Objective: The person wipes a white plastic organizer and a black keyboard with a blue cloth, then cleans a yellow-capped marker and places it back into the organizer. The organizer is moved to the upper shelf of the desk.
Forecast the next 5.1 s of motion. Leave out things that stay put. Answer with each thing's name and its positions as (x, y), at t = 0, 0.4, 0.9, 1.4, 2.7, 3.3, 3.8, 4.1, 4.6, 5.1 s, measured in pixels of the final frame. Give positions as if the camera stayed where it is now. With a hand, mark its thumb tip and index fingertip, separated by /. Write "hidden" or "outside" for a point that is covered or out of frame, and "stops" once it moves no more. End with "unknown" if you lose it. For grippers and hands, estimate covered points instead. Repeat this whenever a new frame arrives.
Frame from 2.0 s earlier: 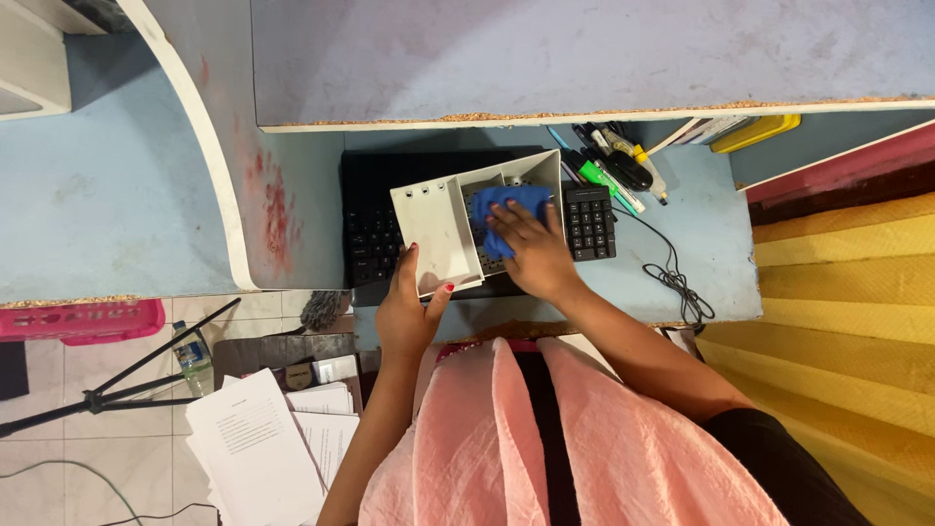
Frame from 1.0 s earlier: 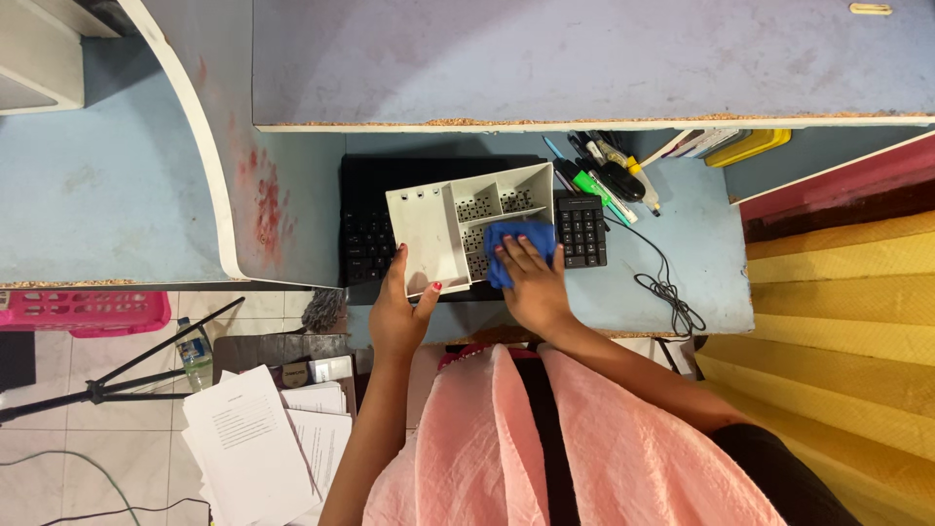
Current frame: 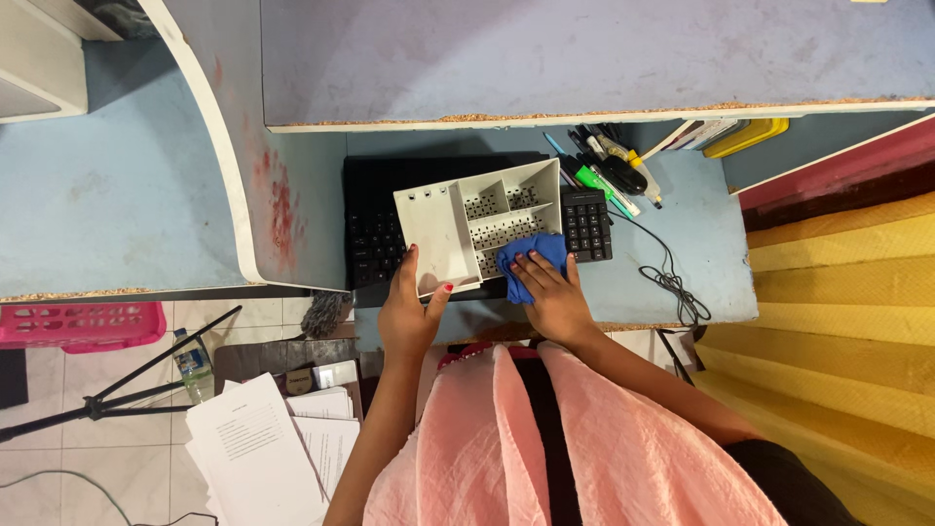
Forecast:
white plastic organizer: (478, 224) (478, 225) (479, 227) (479, 228) (481, 228) (489, 242) (488, 244) (522, 244) (652, 253) (770, 203)
blue cloth: (529, 260) (569, 230) (572, 212) (573, 188) (539, 160) (602, 210) (613, 227) stops
left hand: (449, 283)/(411, 249) (448, 283)/(411, 249) (449, 286)/(410, 250) (449, 289)/(409, 250) (452, 280)/(412, 243) (438, 288)/(411, 248) (416, 290)/(407, 259) (440, 311)/(426, 271) (551, 332)/(526, 279) (688, 323)/(659, 236)
right hand: (527, 300)/(516, 265) (589, 218)/(584, 217) (565, 214)/(561, 210) (568, 187)/(566, 192) (537, 147)/(543, 156) (595, 213)/(603, 201) (582, 261)/(601, 228) (612, 272)/(619, 228) (764, 295)/(748, 245) (885, 251)/(841, 204)

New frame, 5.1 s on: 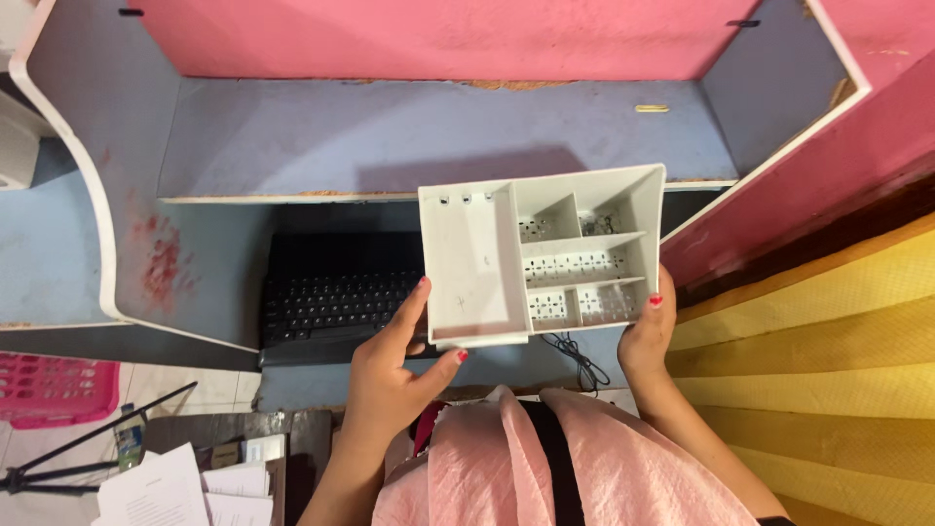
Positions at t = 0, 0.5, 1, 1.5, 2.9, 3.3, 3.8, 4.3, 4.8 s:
white plastic organizer: (541, 254) (555, 231) (541, 222) (540, 192) (641, 110) (645, 100) (649, 98) (633, 92) (638, 92)
left hand: (460, 355)/(421, 278) (488, 307)/(448, 237) (461, 300)/(420, 232) (462, 271)/(421, 213) (595, 149)/(577, 98) (601, 147)/(579, 97) (600, 139)/(579, 93) (597, 140)/(571, 100) (598, 128)/(575, 84)
right hand: (654, 296)/(641, 259) (682, 276)/(659, 246) (657, 270)/(640, 230) (662, 265)/(645, 230) (629, 215)/(672, 164) (631, 212)/(678, 156) (630, 220)/(680, 156) (636, 211)/(669, 152) (683, 168)/(678, 151)

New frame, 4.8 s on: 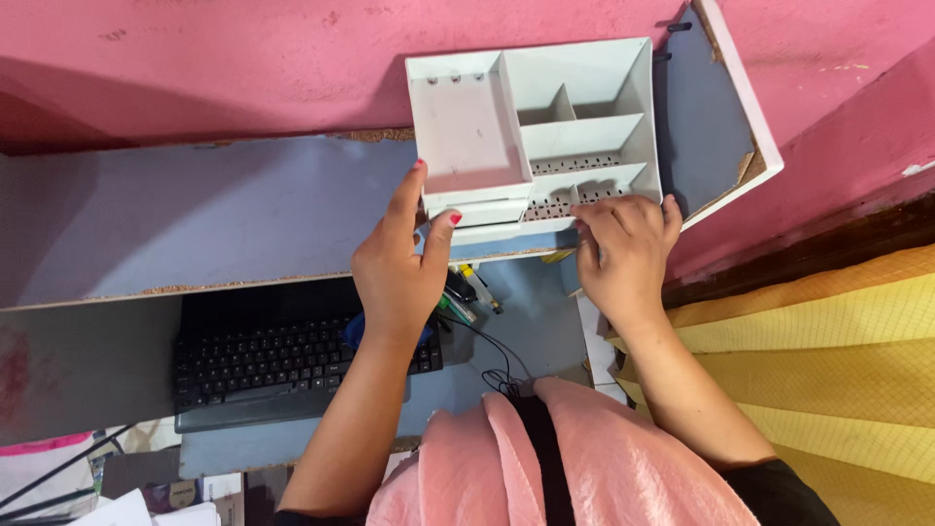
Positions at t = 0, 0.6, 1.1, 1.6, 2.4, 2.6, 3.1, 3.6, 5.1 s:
white plastic organizer: (533, 140) (537, 162) stops
blue cloth: (359, 332) (359, 332) (359, 332) (359, 332) (359, 332) (359, 332) (359, 332) (359, 332) (333, 356)
yellow-capped marker: (476, 283) (476, 283) (476, 283) (468, 289) (315, 350) (270, 366) (239, 397) (225, 399) (214, 421)
left hand: (458, 215)/(421, 168) (404, 310)/(388, 293) (370, 372)/(364, 358) (342, 375)/(338, 363) (353, 366)/(357, 345) (330, 372)/(336, 353) (292, 395)/(298, 395) (273, 380)/(301, 380) (299, 413)/(296, 390)
right hand: (587, 231)/(577, 215) (553, 307)/(557, 289) (472, 318)/(467, 281) (484, 317)/(493, 286) (368, 379)/(370, 358) (341, 376)/(347, 366) (301, 380)/(321, 389) (334, 374)/(342, 329) (353, 375)/(352, 364)

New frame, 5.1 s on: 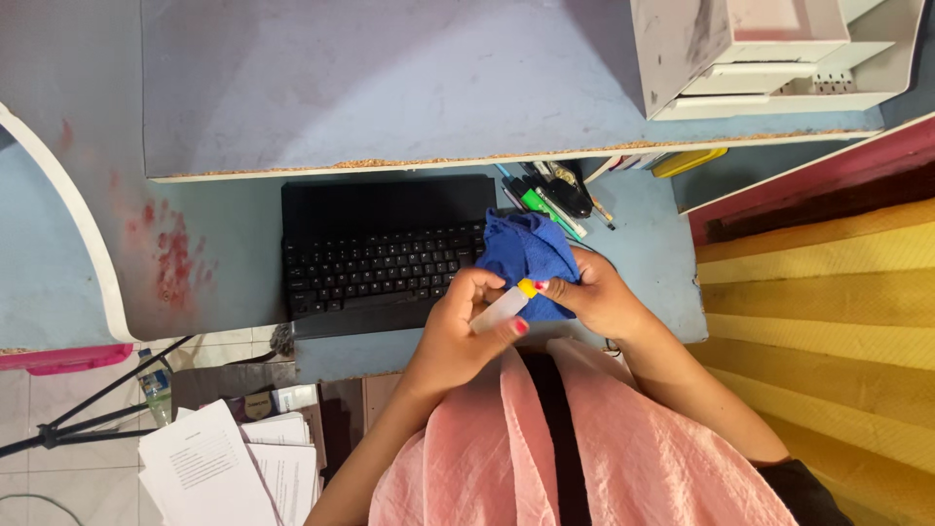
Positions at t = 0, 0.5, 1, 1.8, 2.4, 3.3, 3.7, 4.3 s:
blue cloth: (529, 259) (593, 253) (641, 239) (633, 250) (643, 239) (623, 245) (624, 250) (637, 253)
yellow-capped marker: (503, 305) (572, 297) (638, 287) (631, 304) (626, 295) (609, 290) (607, 285) (598, 309)
left hand: (516, 314)/(502, 291) (569, 301)/(556, 286) (633, 306)/(613, 282) (596, 295)/(607, 322) (593, 296)/(599, 311) (617, 301)/(594, 286) (601, 288)/(597, 277) (584, 292)/(599, 291)
right hand: (541, 281)/(530, 272) (610, 282)/(597, 272) (662, 275)/(648, 259) (667, 287)/(654, 277) (670, 278)/(659, 266) (630, 274)/(620, 254) (623, 272)/(612, 255) (661, 290)/(654, 271)

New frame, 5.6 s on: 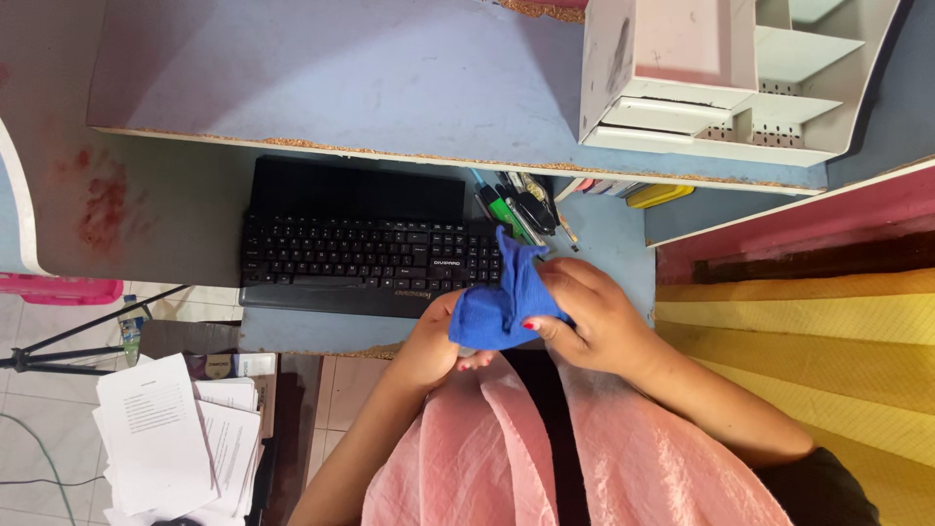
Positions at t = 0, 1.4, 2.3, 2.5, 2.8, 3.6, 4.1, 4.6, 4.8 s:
blue cloth: (505, 300) (540, 278) (537, 274) (539, 274) (541, 253) (562, 270) (583, 260) (572, 240) (560, 249)
yellow-capped marker: (467, 349) (508, 303) (513, 304) (513, 298) (522, 271) (546, 289) (490, 261) (489, 262) (489, 269)
left hand: (485, 307)/(499, 321) (517, 307)/(514, 300) (510, 296)/(520, 303) (516, 302)/(516, 296) (527, 286)/(513, 266) (531, 294)/(536, 297) (492, 266)/(498, 260) (504, 278)/(504, 257) (509, 278)/(507, 268)
right hand: (526, 322)/(532, 287) (539, 285)/(546, 279) (538, 273)/(545, 271) (541, 268)/(550, 267) (548, 240)/(550, 250) (601, 252)/(554, 237) (624, 235)/(598, 225) (621, 234)/(589, 212) (590, 248)/(578, 222)

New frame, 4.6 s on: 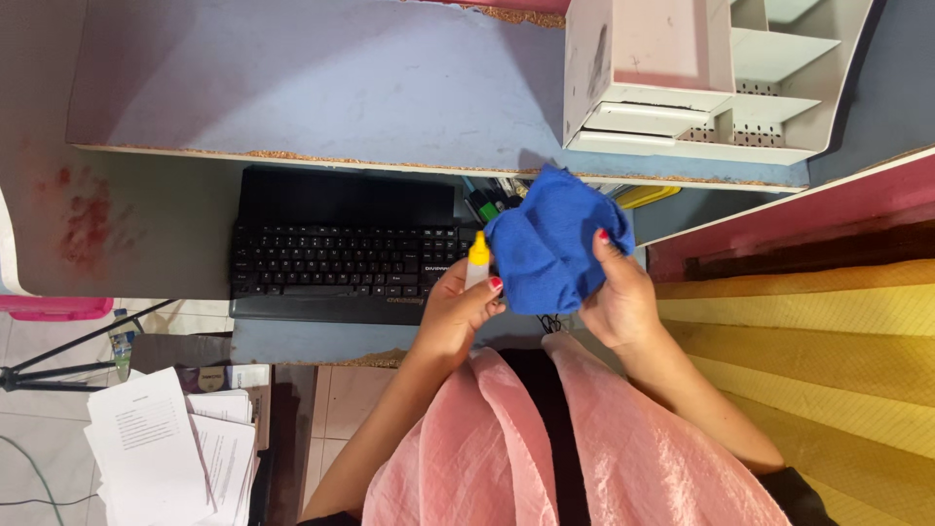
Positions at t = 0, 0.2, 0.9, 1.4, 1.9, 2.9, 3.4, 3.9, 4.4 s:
blue cloth: (557, 243) (546, 252) (525, 260) (456, 234) (438, 267) (423, 275) (419, 270) (417, 268) (414, 280)
yellow-capped marker: (476, 267) (477, 274) (417, 269) (359, 251) (366, 277) (381, 285) (404, 297) (401, 303) (381, 284)
left hand: (492, 283)/(492, 262) (497, 283)/(494, 273) (446, 281)/(441, 277) (383, 262)/(379, 256) (378, 285)/(381, 276) (389, 294)/(381, 287) (404, 307)/(396, 274) (411, 315)/(397, 277) (396, 300)/(399, 276)
right hand: (604, 235)/(572, 214) (574, 250)/(562, 224) (570, 250)/(570, 235) (523, 243)/(520, 236) (477, 263)/(478, 247) (443, 307)/(423, 278) (437, 298)/(445, 263) (443, 280)/(446, 278) (454, 268)/(444, 262)

